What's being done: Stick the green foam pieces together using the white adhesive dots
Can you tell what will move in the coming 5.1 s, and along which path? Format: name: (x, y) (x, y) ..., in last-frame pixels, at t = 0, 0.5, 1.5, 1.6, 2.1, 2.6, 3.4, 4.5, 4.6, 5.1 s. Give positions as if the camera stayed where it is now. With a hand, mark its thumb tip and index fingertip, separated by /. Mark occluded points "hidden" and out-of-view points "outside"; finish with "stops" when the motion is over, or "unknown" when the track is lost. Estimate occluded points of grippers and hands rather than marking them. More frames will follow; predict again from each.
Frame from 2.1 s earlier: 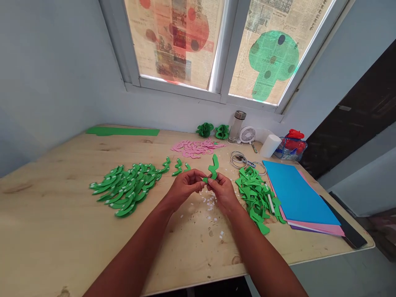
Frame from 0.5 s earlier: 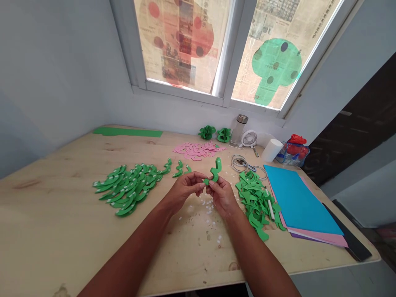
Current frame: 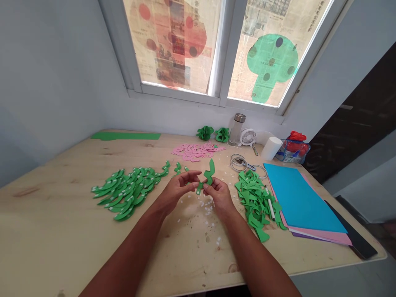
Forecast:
green wavy foam piece: (209, 176) (198, 179) (203, 178) (202, 179) (196, 180) (198, 184) (204, 188) (213, 180) (213, 181) (199, 194)
left hand: (200, 184)/(202, 173) (197, 180)/(197, 178) (198, 183)/(202, 181) (198, 182)/(200, 180) (194, 178)/(194, 178) (198, 180)/(198, 179) (198, 179)/(200, 180) (186, 183)/(184, 185) (187, 182)/(185, 182) (190, 178)/(189, 176)
right hand: (203, 185)/(203, 184) (194, 193)/(195, 194) (201, 187)/(201, 195) (200, 188)/(201, 195) (196, 191)/(196, 190) (205, 181)/(203, 182) (205, 184)/(207, 185) (216, 177)/(217, 178) (215, 177)/(216, 178) (199, 189)/(199, 190)

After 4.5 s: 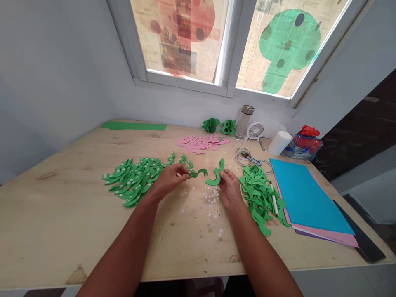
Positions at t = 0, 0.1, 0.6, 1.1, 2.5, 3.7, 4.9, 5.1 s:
green wavy foam piece: (217, 175) (217, 175) (203, 188) (205, 183) (206, 181) (206, 181) (208, 184) (209, 185)
left hand: (190, 176)/(189, 177) (191, 175)/(189, 175) (194, 172)/(194, 169) (201, 174)/(200, 178) (206, 178)/(201, 182) (206, 178)/(204, 177) (208, 181)/(204, 185) (208, 183)/(205, 185)
right hand: (220, 172)/(221, 173) (219, 172)/(221, 173) (204, 184)/(203, 184) (207, 180)/(206, 180) (207, 179)/(208, 180) (208, 179)/(208, 178) (213, 175)/(211, 177) (213, 174)/(211, 177)

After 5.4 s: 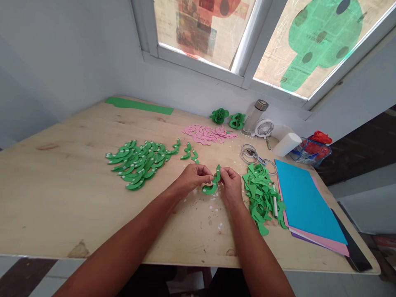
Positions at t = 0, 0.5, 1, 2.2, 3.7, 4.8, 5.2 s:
green wavy foam piece: (215, 181) (213, 176) (216, 176) (217, 176) (214, 170) (209, 171) (209, 172)
left hand: (216, 179)/(212, 180) (213, 173)/(209, 175) (213, 173)/(212, 172) (216, 177)/(217, 173) (213, 171)/(210, 173) stops
right hand: (220, 170)/(218, 174) (213, 174)/(213, 171) (217, 172)/(216, 171) (218, 171)/(216, 171) (213, 178)/(209, 175) (210, 180)/(207, 179) (210, 180)/(206, 178)

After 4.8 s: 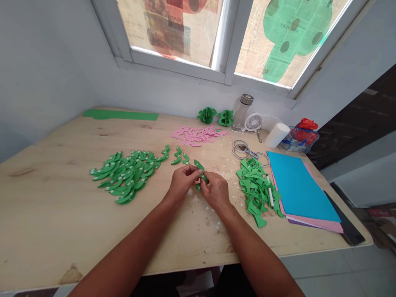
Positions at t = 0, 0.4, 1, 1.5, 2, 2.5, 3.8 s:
green wavy foam piece: (200, 172) (200, 173) (200, 173) (205, 183) stops
left hand: (204, 172)/(200, 176) (204, 172)/(198, 174) (202, 172)/(198, 175) (209, 178)/(203, 181) (210, 180)/(206, 184) (206, 175)/(205, 173) (202, 172)/(200, 176)
right hand: (203, 180)/(200, 180) (202, 181)/(199, 179) (199, 182)/(198, 179) (207, 175)/(206, 175) (207, 175)/(208, 175) stops

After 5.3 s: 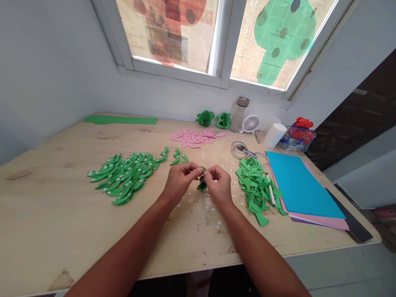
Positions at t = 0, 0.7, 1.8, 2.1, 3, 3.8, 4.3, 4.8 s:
green wavy foam piece: (202, 181) (202, 179) (199, 178) (199, 177) (196, 175) (202, 169) stops
left hand: (204, 171)/(204, 176) (200, 166)/(199, 171) (193, 163)/(191, 167) (194, 163)/(192, 168) (191, 161)/(189, 166) (202, 168)/(201, 166) (205, 171)/(203, 167) (203, 167)/(202, 169)
right hand: (205, 172)/(206, 180) (209, 171)/(208, 175) (215, 170)/(210, 171) (213, 167)/(211, 169) (196, 180)/(197, 176) (203, 174)/(204, 171) stops

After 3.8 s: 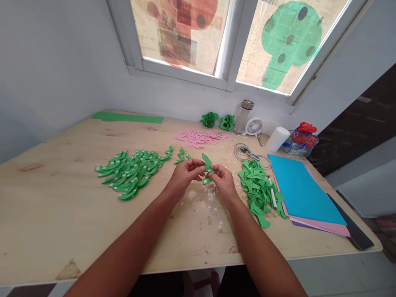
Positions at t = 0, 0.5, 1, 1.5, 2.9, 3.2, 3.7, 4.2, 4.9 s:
left hand: (208, 168)/(206, 166) (210, 171)/(207, 167) (208, 167)/(206, 169) (207, 168)/(203, 168) (205, 166)/(201, 166) (203, 165)/(200, 165) (204, 165)/(200, 165) (205, 166)/(203, 168) (207, 170)/(199, 174)
right hand: (207, 174)/(208, 171) (209, 174)/(209, 171) (209, 174)/(209, 171) (216, 169)/(216, 167) (220, 168)/(217, 170) (214, 168)/(211, 167) (212, 171)/(211, 170) (208, 172)/(209, 172) (207, 172)/(209, 172)

